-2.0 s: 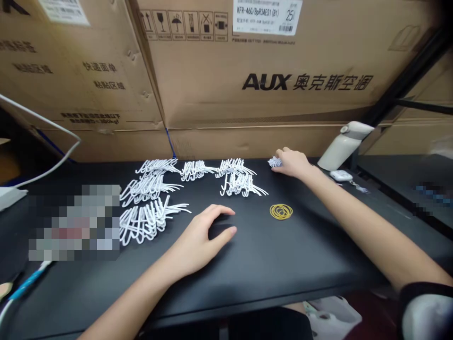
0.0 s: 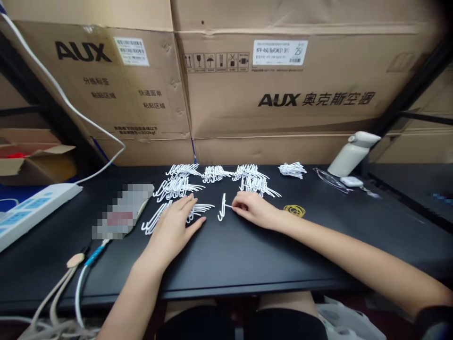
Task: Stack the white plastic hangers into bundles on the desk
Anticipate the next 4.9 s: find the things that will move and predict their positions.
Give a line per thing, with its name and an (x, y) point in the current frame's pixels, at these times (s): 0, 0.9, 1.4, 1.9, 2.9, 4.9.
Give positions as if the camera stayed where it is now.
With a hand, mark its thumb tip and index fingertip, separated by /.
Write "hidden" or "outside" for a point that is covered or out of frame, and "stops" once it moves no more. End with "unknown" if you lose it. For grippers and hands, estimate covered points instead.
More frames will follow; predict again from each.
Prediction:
loose stack of white hangers: (223, 207) (230, 187) (235, 190) (241, 198) (230, 186) (226, 186)
left hand: (203, 216)/(198, 199) (224, 173)/(231, 181) (236, 174)/(245, 183) (247, 181)/(257, 193) (232, 173)/(235, 180) (231, 171)/(234, 173)
right hand: (235, 207)/(235, 211) (246, 192)/(244, 198) unknown

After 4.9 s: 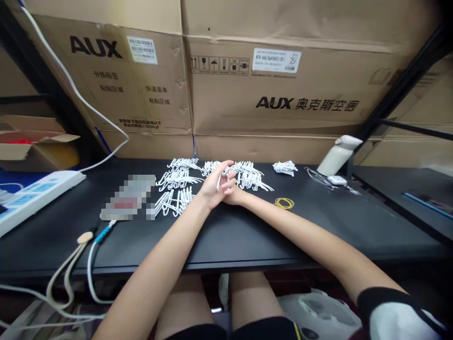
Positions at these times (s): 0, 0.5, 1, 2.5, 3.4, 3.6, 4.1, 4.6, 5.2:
loose stack of white hangers: (224, 177) (222, 175) (226, 180) (230, 184) stops
white plastic hanger: hidden (231, 194) (245, 168) (233, 184) hidden hidden hidden hidden hidden
left hand: (229, 164)/(232, 165) (221, 160)/(224, 168) (226, 168)/(229, 175) (232, 169)/(239, 176) (236, 169)/(233, 172) (238, 169)/(232, 171) (239, 170)/(235, 172) (236, 168)/(233, 171) (236, 168)/(233, 172)

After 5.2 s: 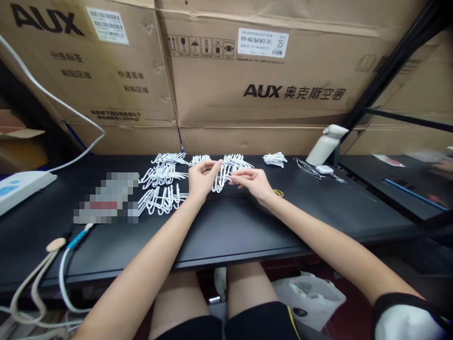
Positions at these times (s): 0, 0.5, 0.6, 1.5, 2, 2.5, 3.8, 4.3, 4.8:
loose stack of white hangers: (220, 178) (221, 177) (220, 177) (220, 181) (221, 183) (221, 184) (196, 155) (204, 166) (218, 173)
left hand: (223, 161)/(220, 165) (223, 162)/(220, 165) (224, 163)/(220, 165) (229, 165)/(227, 169) (232, 170)/(230, 171) (233, 172)/(230, 174) (188, 145)/(203, 149) (199, 152)/(207, 161) (223, 162)/(223, 169)
right hand: (231, 178)/(231, 177) (230, 177)/(231, 177) (230, 179)/(231, 178) (229, 183)/(228, 184) (228, 184)/(229, 188) (227, 186)/(230, 191) (199, 196)/(201, 196) (246, 164)/(249, 165) (244, 166)/(246, 167)

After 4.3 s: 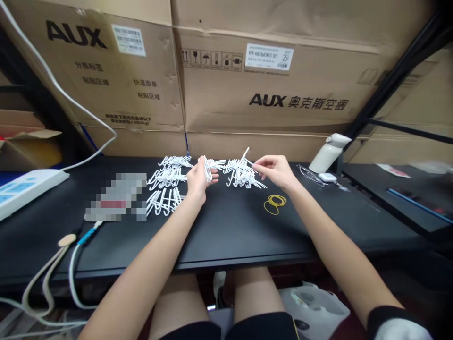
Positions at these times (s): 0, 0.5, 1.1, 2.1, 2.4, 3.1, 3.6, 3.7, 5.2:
loose stack of white hangers: (210, 170) (223, 177) (227, 181) (204, 163) (199, 162) (215, 171) (225, 177) (225, 177) (206, 164)
white plastic hanger: (245, 158) (242, 161) (231, 177) hidden hidden hidden hidden hidden hidden
white plastic hanger: hidden hidden hidden hidden hidden (245, 162) (234, 175) (234, 176) hidden
left hand: (206, 156)/(213, 165) (229, 167)/(228, 174) (233, 167)/(231, 176) (202, 154)/(212, 160) (196, 154)/(206, 158) (213, 159)/(216, 171) (225, 165)/(227, 176) (226, 165)/(229, 178) (198, 150)/(208, 156)
right hand: (251, 169)/(253, 171) (249, 171)/(251, 172) (238, 181)/(241, 182) (215, 194)/(215, 195) (196, 200)/(199, 197) (254, 167)/(257, 168) (239, 178)/(241, 180) (238, 179)/(240, 181) (223, 198)/(222, 202)

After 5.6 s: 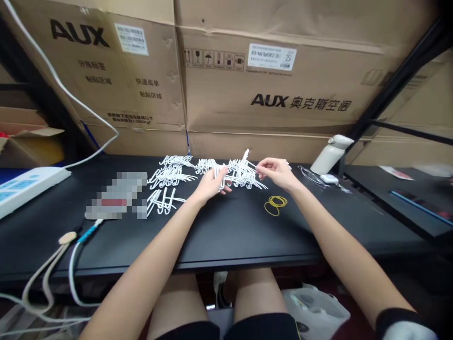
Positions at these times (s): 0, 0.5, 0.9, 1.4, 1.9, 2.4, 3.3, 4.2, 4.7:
loose stack of white hangers: (220, 176) (226, 182) (230, 186) (234, 191) (230, 196) (230, 195) (230, 191) (223, 185) (213, 192)
white plastic hanger: (244, 161) (237, 179) (234, 184) hidden hidden hidden hidden hidden hidden
left hand: (229, 166)/(228, 173) (236, 171)/(235, 179) (241, 177)/(239, 183) (247, 185)/(241, 189) unknown
right hand: (256, 167)/(258, 169) (243, 183)/(246, 185) (240, 188)/(239, 193) (238, 197)/(234, 197) (235, 201)/(232, 201) (234, 201)/(240, 204) (237, 197)/(240, 200) (245, 177)/(245, 179) (207, 200)/(210, 203)

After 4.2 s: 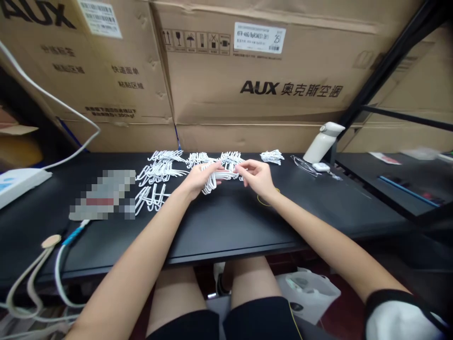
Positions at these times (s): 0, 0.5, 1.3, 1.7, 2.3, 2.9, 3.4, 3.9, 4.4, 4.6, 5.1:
loose stack of white hangers: (214, 179) (202, 187) (209, 179) (213, 184) (214, 185) (215, 186) (214, 187) (213, 186) (208, 181) (207, 180) (202, 171)
white plastic hanger: hidden hidden (234, 145) (226, 168) (225, 170) (224, 172) (223, 174) (220, 178) hidden hidden hidden
left hand: (223, 163)/(224, 170) (212, 168)/(214, 182) (214, 161)/(219, 169) (223, 166)/(224, 176) (225, 166)/(225, 178) (225, 166)/(226, 178) (227, 169)/(224, 180) (225, 167)/(223, 178) (218, 165)/(216, 175) (215, 162)/(214, 172) (205, 150)/(207, 160)
right hand: (235, 170)/(236, 172) (198, 196)/(202, 198) (235, 156)/(238, 159) (232, 174)/(236, 175) (232, 176)/(235, 177) (229, 179)/(231, 182) (225, 183)/(229, 185) (223, 185)/(228, 186) (218, 179)/(221, 181) (219, 172)/(220, 177) (203, 195)/(202, 194)

